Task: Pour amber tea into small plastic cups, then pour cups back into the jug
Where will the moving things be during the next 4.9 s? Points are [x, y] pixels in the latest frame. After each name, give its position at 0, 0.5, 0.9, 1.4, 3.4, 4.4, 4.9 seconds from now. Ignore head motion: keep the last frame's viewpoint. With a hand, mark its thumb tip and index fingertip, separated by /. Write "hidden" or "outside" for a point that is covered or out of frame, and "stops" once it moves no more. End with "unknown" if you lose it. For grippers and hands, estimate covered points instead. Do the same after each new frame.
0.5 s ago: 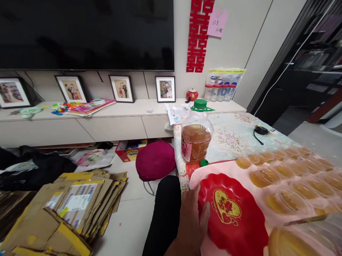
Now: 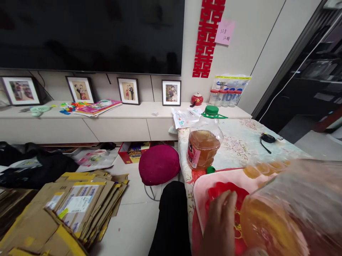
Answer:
open clear plastic jug with green handle, nearly empty: hidden [291, 162] [267, 148] hidden [228, 137] stops
red scalloped plate with gold heart design: [235, 217] [241, 229] [241, 229] [235, 226] hidden [230, 222] [229, 223]
left hand: [259, 244]/[233, 194] [268, 222]/[227, 162] [245, 198]/[220, 162] [208, 196]/[200, 181] unknown

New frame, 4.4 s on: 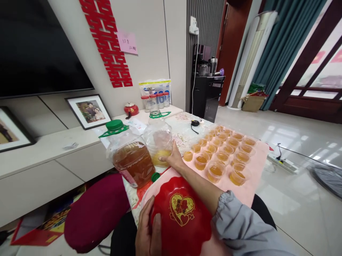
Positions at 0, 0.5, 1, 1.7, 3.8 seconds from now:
red scalloped plate with gold heart design: [182, 213] [182, 215] [183, 215] [183, 215] [177, 206]
left hand: [154, 211]/[153, 199] [155, 213]/[152, 199] [155, 212]/[154, 199] [155, 225]/[149, 209] unknown

